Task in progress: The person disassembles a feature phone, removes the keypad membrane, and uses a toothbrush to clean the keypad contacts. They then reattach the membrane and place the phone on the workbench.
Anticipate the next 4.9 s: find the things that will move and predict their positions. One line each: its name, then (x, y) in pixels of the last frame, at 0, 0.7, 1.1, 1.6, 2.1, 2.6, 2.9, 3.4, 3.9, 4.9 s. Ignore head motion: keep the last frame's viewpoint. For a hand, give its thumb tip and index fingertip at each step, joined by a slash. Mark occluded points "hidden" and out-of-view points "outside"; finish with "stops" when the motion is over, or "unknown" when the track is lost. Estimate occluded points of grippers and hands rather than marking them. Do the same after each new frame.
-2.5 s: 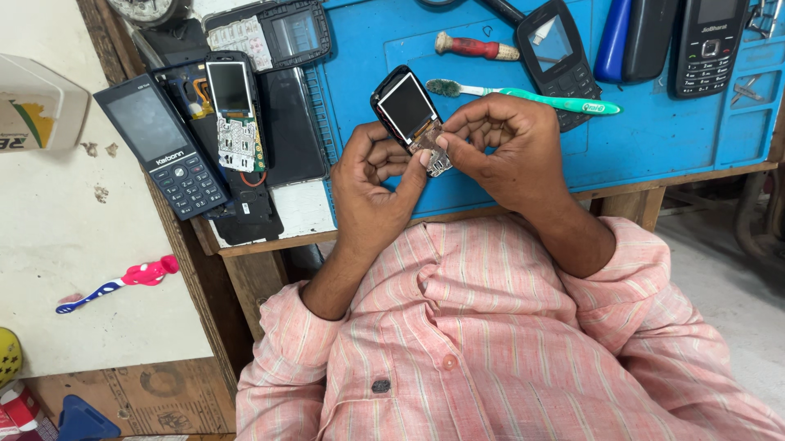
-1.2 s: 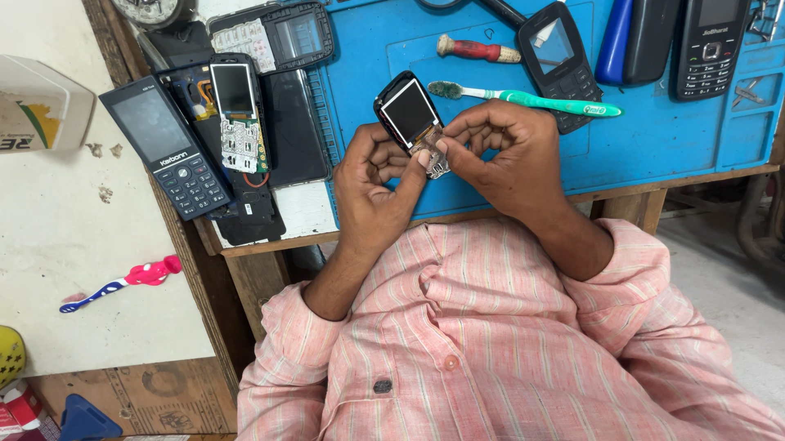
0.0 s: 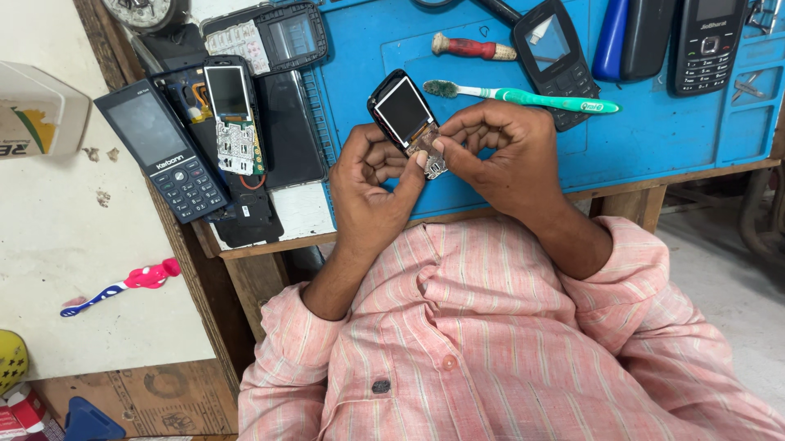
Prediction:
black feature phone with exposed keypad board: (410, 124) (411, 126) (410, 131) (418, 133) (413, 131) (403, 122) (357, 141) (380, 186) (425, 239) (390, 189)
left hand: (421, 153)/(404, 133) (419, 153)/(403, 133) (418, 158)/(404, 138) (421, 163)/(412, 136) (417, 159)/(407, 135) (422, 173)/(384, 153) (377, 159)/(366, 168) (389, 203)/(395, 183) (441, 269)/(411, 243) (417, 215)/(380, 135)
right hand: (438, 142)/(446, 130) (449, 140)/(454, 124) (437, 154)/(435, 122) (440, 152)/(436, 132) (438, 171)/(430, 145) (431, 178)/(428, 134) (406, 241)/(400, 185) (580, 106)/(615, 72) (367, 142)/(352, 101) (509, 144)/(526, 107)

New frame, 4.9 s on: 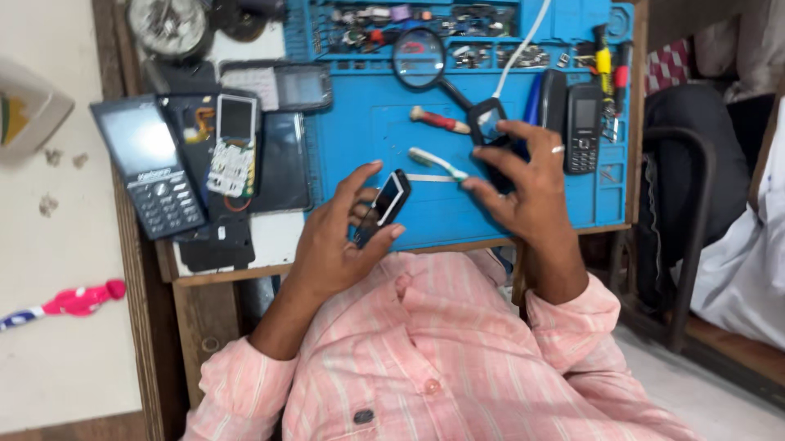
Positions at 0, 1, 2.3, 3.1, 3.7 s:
black feature phone with exposed keypad board: (381, 209) (369, 198) (346, 187) (362, 183) (365, 187)
dark feature phone with keypad and rounded corners: (498, 141) (524, 111) (517, 110) (531, 109) (531, 109)
flat black phone battery: hidden (507, 152) hidden (513, 173) hidden
small red-handled screwdriver: (443, 121) (443, 121) (444, 148) (450, 150) (450, 150)
left hand: (402, 234)/(377, 164) (377, 213)/(356, 161) (308, 175)/(348, 154) (330, 166)/(363, 149) (335, 172)/(363, 164)
right hand: (468, 183)/(481, 155) (551, 127)/(562, 113) (506, 161)/(504, 140) (548, 168)/(513, 159) (381, 216)/(387, 195)

